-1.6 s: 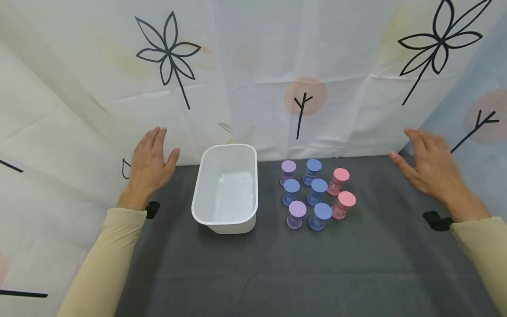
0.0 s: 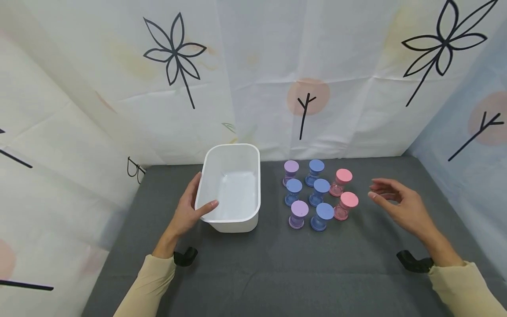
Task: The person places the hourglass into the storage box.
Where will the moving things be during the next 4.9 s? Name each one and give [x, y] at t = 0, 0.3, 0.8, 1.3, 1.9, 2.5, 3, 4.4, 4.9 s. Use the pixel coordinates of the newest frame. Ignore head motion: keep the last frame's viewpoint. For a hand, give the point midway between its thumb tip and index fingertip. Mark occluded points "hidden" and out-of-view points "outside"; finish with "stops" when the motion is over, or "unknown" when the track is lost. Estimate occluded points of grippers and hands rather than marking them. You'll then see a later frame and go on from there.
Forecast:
pink hourglass: [345, 207] [345, 207] [345, 207] [345, 207] [345, 206] [357, 197] [348, 173] [218, 152] [210, 156]
right hand: [372, 190] [368, 192] [358, 200] [349, 203] [349, 204] [362, 194] [354, 171] [215, 144] [206, 150]

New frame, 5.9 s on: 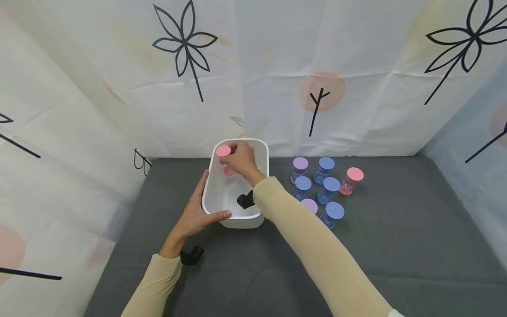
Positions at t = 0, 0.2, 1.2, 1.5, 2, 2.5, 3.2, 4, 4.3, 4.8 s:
pink hourglass: [227, 160] [227, 162] [229, 171] stops
right hand: [222, 155] [223, 157] [225, 166] [225, 168] [226, 170] [226, 165] [233, 155] [268, 164] [296, 164] [343, 161]

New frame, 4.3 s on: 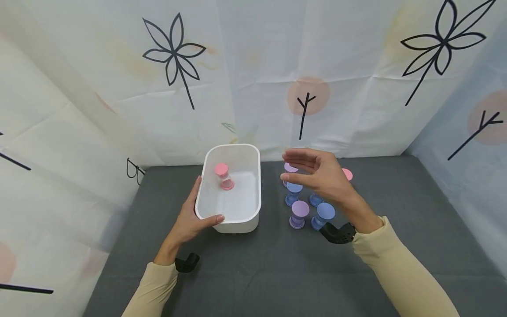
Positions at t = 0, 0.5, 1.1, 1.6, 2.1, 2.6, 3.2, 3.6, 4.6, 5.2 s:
pink hourglass: [346, 176] [346, 176] [346, 176] [346, 176] [340, 181] [340, 181] [345, 166] [348, 149] [296, 136] [253, 145]
right hand: [285, 166] [329, 162] [360, 165] [351, 171] [345, 176] [343, 177] [349, 162] [350, 145] [297, 132] [254, 136]

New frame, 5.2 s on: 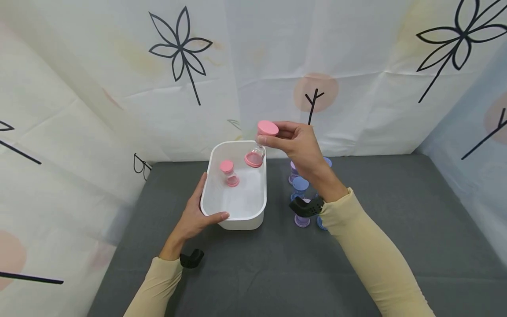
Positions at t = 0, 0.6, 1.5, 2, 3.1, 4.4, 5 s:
pink hourglass: [261, 144] [243, 145] [232, 153] [237, 153] [241, 153] [241, 165] [242, 165]
right hand: [261, 134] [240, 136] [226, 147] [232, 145] [236, 145] [235, 160] [238, 159]

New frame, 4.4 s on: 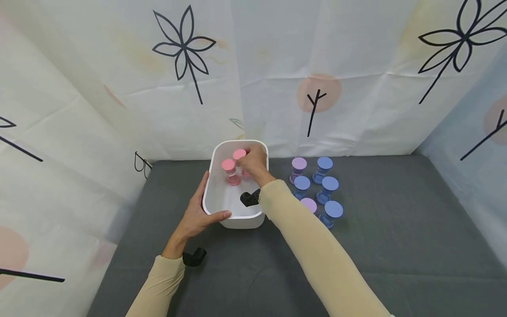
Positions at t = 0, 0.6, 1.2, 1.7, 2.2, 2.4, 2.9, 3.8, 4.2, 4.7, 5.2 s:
right hand: [237, 159] [239, 158] [238, 162] [240, 164] [239, 165] [239, 161] [238, 156] [276, 167] [314, 181] [341, 199] [340, 209]

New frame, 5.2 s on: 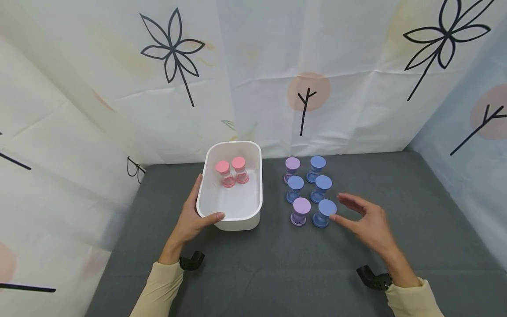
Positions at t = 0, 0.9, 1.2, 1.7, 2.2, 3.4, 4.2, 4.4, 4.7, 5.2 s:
blue hourglass: [324, 213] [324, 213] [324, 214] [325, 214] [325, 214] [321, 190] [269, 167] [258, 163] [242, 162] [226, 166]
right hand: [335, 207] [327, 210] [327, 210] [326, 211] [326, 211] [321, 185] [267, 160] [255, 154] [238, 153] [220, 157]

